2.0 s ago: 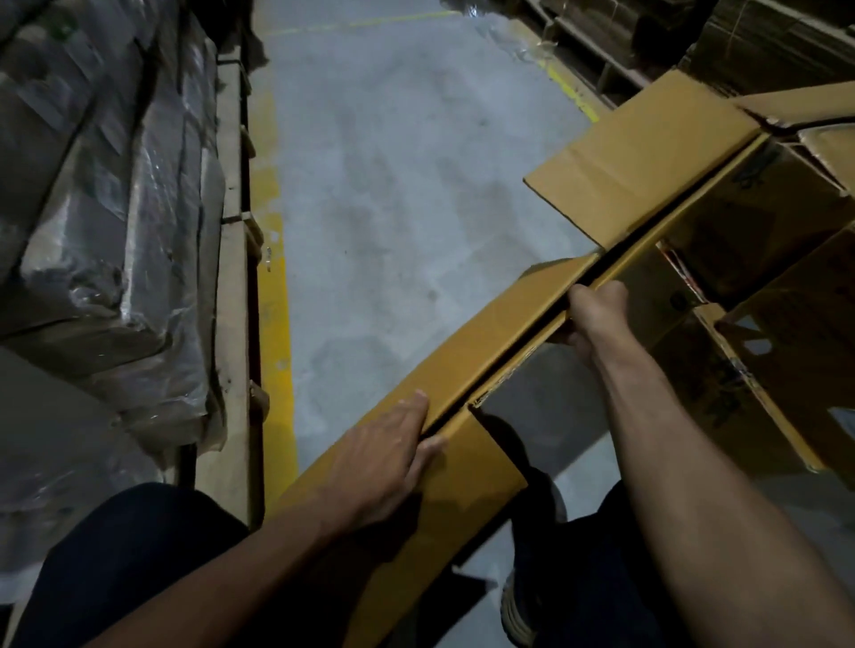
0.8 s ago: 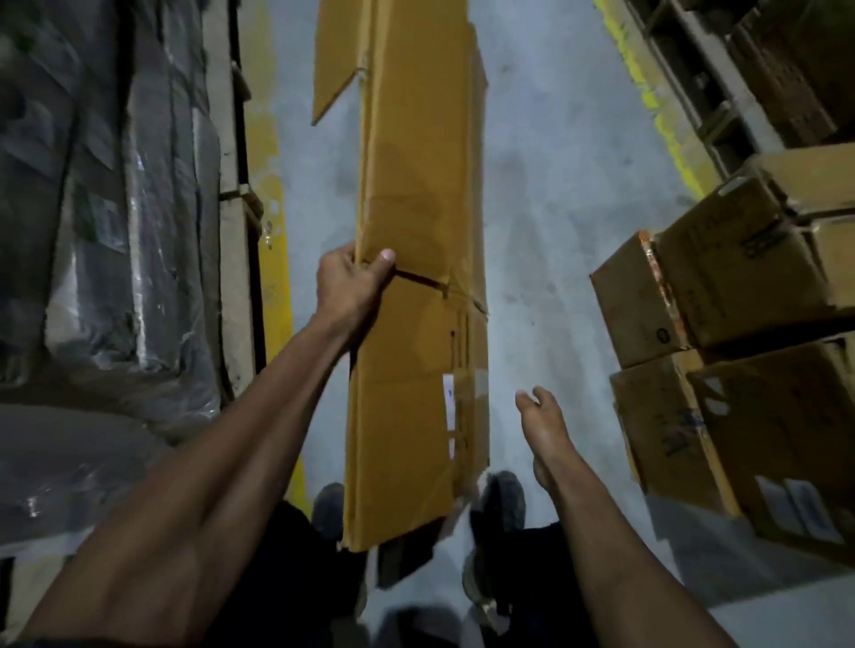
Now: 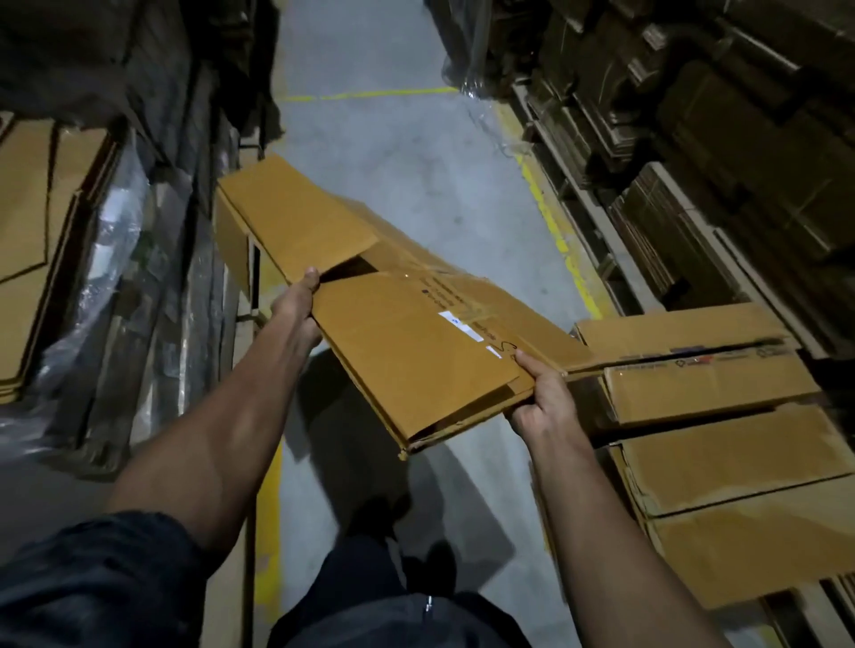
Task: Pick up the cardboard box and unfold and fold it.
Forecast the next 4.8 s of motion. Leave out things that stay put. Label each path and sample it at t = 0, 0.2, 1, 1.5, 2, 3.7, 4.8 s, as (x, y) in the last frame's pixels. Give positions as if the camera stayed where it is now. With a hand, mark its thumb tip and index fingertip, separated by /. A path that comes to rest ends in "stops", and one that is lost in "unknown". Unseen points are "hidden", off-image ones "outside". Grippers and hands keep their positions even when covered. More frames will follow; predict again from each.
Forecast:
flattened boAt cardboard box with white labels: (407, 314) (404, 293) (359, 249) (366, 287) (347, 280) (300, 291) outside
left hand: (319, 268)/(323, 282) (319, 268)/(326, 281) (306, 329)/(323, 356) (245, 380)/(260, 388) (249, 363)/(257, 371) (149, 295)/(171, 321) outside
right hand: (504, 353)/(501, 356) (497, 333)/(497, 333) (451, 274)/(459, 274) (436, 289)/(446, 284) (433, 296)/(431, 284) unknown

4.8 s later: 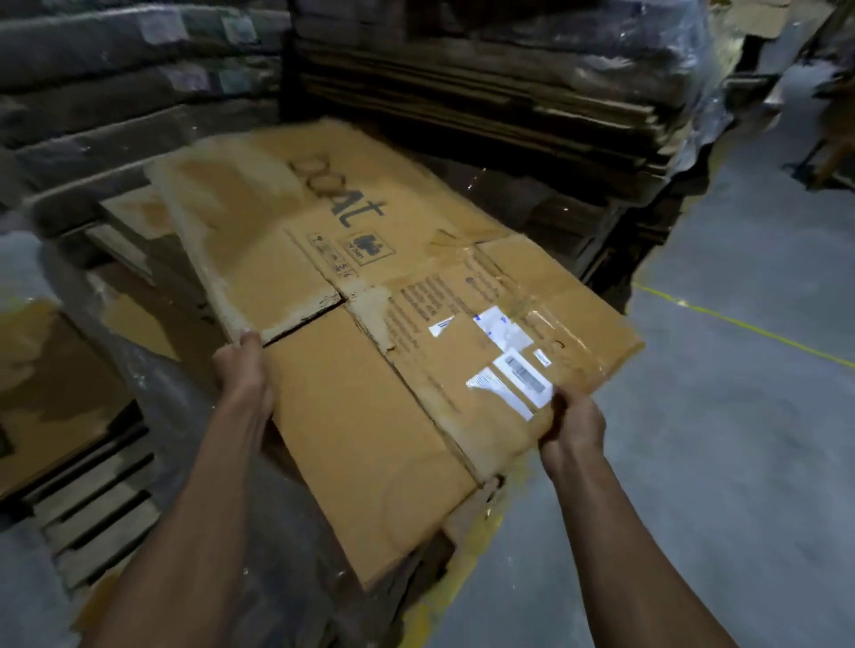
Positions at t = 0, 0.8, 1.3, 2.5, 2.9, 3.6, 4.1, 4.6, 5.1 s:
flattened boAt cardboard box with white labels: (387, 307) (369, 253) (350, 214) (316, 226) hidden hidden hidden hidden hidden
left hand: (250, 330)/(258, 337) (269, 297)/(249, 311) (291, 294)/(245, 307) (450, 352)/(436, 341) (684, 606)/(643, 573) unknown
right hand: (542, 391)/(542, 382) (475, 287)/(516, 280) (407, 265)/(448, 263) (527, 382)/(554, 376) outside unknown

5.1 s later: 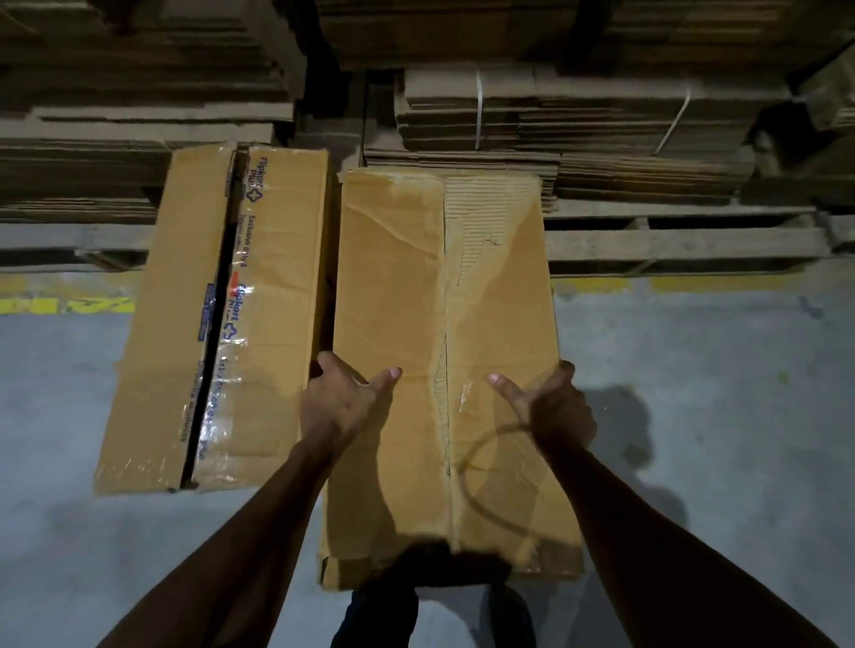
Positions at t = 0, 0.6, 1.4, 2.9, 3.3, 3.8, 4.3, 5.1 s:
boAt cardboard box with torn flap surface: (448, 374) (471, 507) outside outside outside outside outside outside
left hand: (395, 366)/(333, 362) outside outside outside outside outside outside outside
right hand: (491, 373)/(554, 373) outside/(676, 595) outside outside outside outside outside outside

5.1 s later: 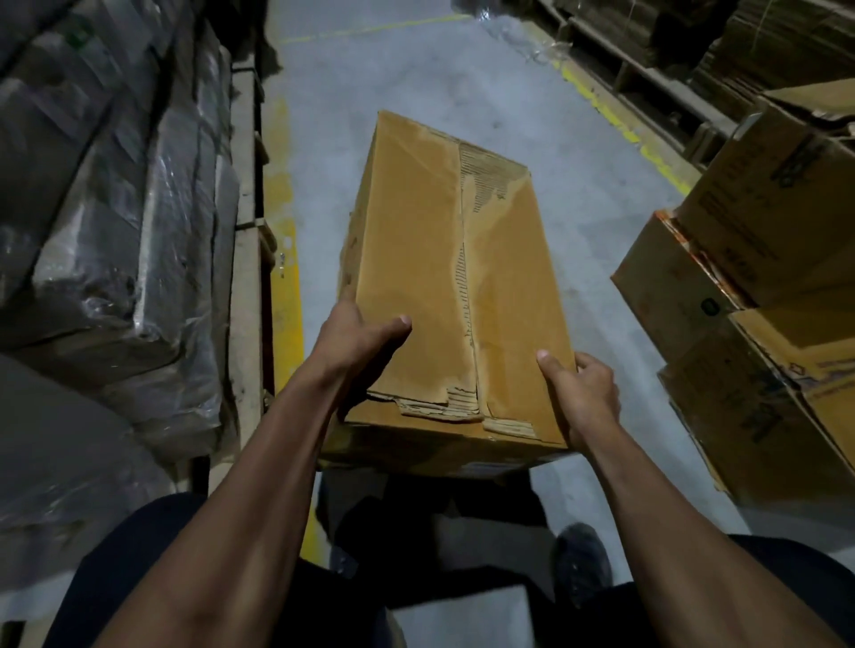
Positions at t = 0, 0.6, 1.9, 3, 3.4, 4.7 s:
boAt cardboard box with torn flap surface: (452, 294) (402, 321) (465, 315) (446, 362) (452, 355) (405, 352)
left hand: (411, 320)/(383, 297) (438, 321)/(397, 288) (448, 359)/(401, 332) (473, 457)/(443, 415) (461, 476)/(434, 464) (449, 489)/(443, 480)
right hand: (540, 344)/(552, 362) (514, 374)/(511, 397) (548, 366)/(546, 393) (501, 368)/(525, 360) (521, 365)/(540, 358) (537, 420)/(529, 412)

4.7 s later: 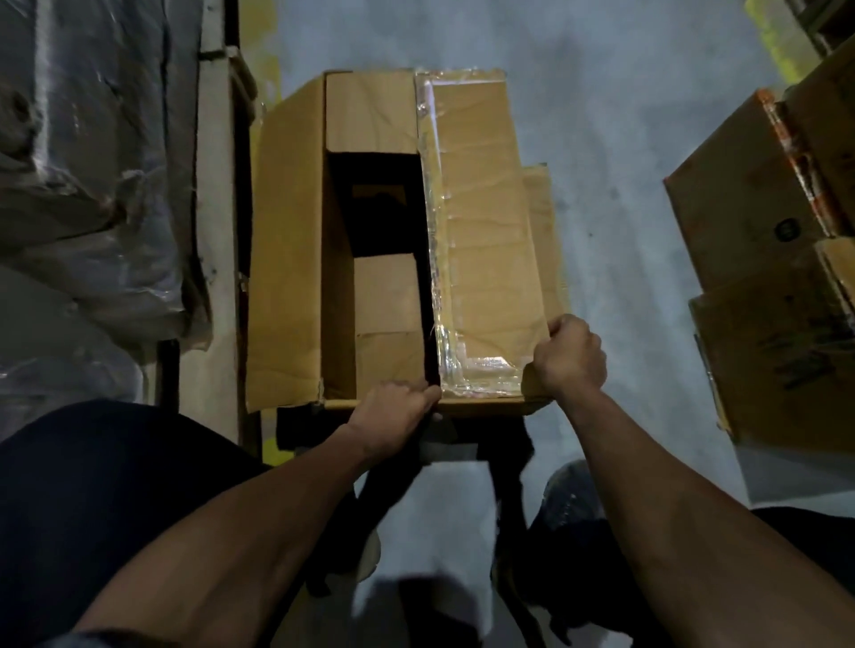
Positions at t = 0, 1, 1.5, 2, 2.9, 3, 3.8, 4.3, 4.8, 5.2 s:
boAt cardboard box with torn flap surface: (407, 247) (422, 293) (462, 300) (482, 301) (465, 342) (467, 345) (458, 295) (462, 264) (466, 233) (465, 251)
left hand: (443, 409)/(437, 398) (335, 322)/(319, 291) (366, 327)/(354, 296) (365, 329)/(351, 295) (360, 363)/(358, 358) (360, 361)/(353, 362) (438, 206)/(461, 154) (446, 109)/(460, 83) (463, 119)/(466, 66) (444, 139)/(452, 118)
right hand: (555, 345)/(547, 335) (428, 309)/(430, 260) (570, 270)/(578, 203) (640, 280)/(685, 261) (563, 375)/(581, 353) (566, 374)/(582, 359) (551, 245)/(580, 226) (551, 246)/(574, 227) (551, 244)/(579, 218) (551, 242)/(575, 219)

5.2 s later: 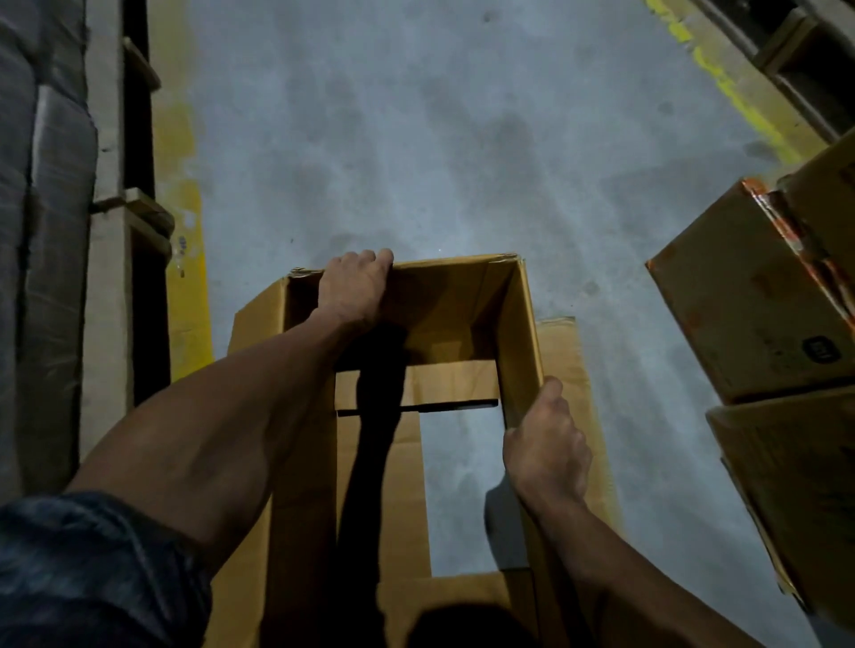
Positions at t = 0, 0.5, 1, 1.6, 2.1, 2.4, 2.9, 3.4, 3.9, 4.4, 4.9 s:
boAt cardboard box with torn flap surface: (414, 441) (417, 440) (416, 527) (433, 567) outside outside outside outside outside (824, 599) (474, 482)
left hand: (372, 290)/(379, 263) (372, 346)/(354, 298) (287, 563)/(239, 541) (270, 582)/(262, 574) (134, 644)/(135, 638) outside outside outside outside outside (427, 496)/(404, 525)
right hand: (523, 420)/(549, 383) (526, 418)/(550, 390) (558, 554)/(581, 549) (584, 570)/(587, 565) outside outside outside (852, 638)/(817, 606) (806, 623)/(767, 565) (737, 547)/(715, 520) (618, 555)/(664, 493)

